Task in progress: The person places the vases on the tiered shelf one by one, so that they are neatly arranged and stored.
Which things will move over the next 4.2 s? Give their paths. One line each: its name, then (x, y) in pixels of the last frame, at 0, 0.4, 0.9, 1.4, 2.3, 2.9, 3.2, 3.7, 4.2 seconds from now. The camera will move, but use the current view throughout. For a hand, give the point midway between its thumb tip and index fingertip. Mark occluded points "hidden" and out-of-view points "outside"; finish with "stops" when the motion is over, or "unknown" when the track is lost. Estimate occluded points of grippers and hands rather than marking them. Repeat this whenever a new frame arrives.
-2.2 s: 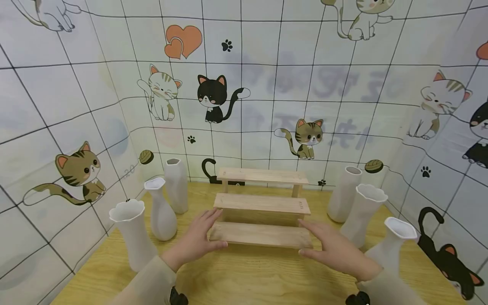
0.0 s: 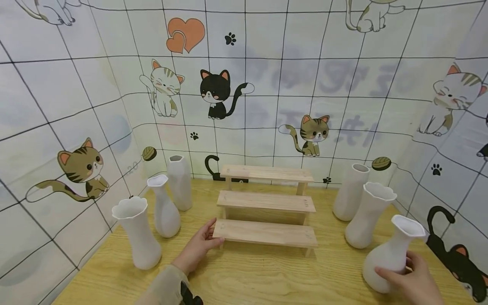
white narrow-necked bulb vase: (390, 254) (380, 242) (357, 225) (333, 218) (308, 213) (295, 210) (290, 209) (285, 208) (280, 208)
right hand: (391, 258) (380, 243) (354, 229) (332, 220) (308, 215) (296, 211) (291, 210) (285, 210) (281, 211)

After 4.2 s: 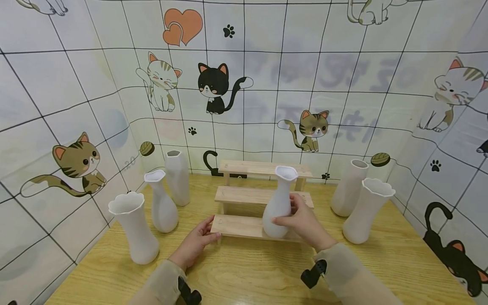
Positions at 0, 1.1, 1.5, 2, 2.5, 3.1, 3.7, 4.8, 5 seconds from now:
right hand: (279, 207) (276, 208) (276, 208) (280, 210) (289, 216) (311, 222) (313, 229) stops

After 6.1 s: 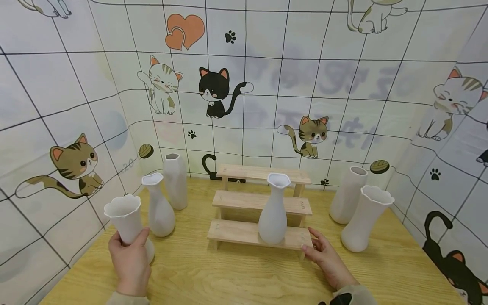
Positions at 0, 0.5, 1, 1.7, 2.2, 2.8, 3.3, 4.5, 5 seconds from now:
white scalloped-rim vase: (130, 230) (130, 227) (148, 220) (178, 207) (193, 201) (210, 198) (229, 196) (247, 201) (247, 203)
left hand: (138, 226) (140, 223) (158, 217) (188, 207) (202, 201) (218, 198) (237, 196) (254, 201) (255, 203)

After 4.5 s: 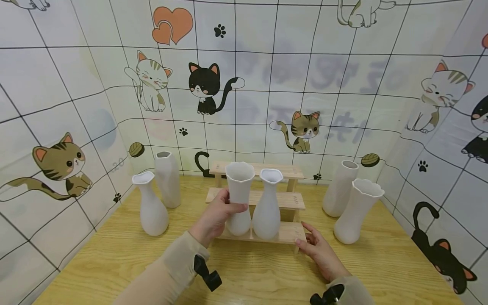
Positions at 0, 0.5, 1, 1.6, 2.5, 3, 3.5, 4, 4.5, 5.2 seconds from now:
left hand: (247, 198) (248, 200) (248, 200) (248, 200) (244, 204) (216, 208) (178, 207) (147, 207) (153, 208) (155, 211)

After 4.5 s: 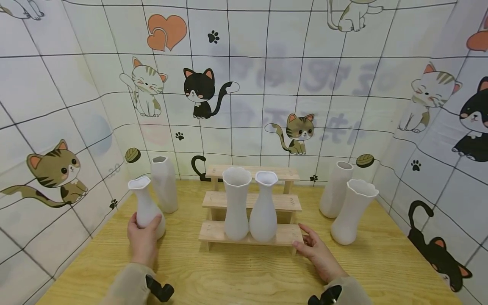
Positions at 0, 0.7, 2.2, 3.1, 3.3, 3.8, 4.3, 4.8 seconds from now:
white narrow-necked bulb vase: (148, 209) (148, 209) (165, 201) (189, 181) (194, 178) (207, 174) (214, 173) (220, 171)
left hand: (149, 213) (152, 216) (171, 207) (195, 189) (199, 186) (211, 183) (220, 182) (226, 181)

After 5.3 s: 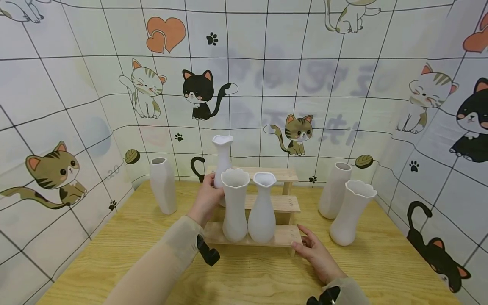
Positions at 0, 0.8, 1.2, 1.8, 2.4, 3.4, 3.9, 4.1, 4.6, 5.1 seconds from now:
left hand: (228, 181) (231, 180) (233, 181) (219, 186) (201, 206) (208, 229) stops
right hand: (298, 232) (298, 233) (298, 233) (298, 233) (298, 233) (298, 233) (316, 228) (337, 225) (355, 220) (352, 220)

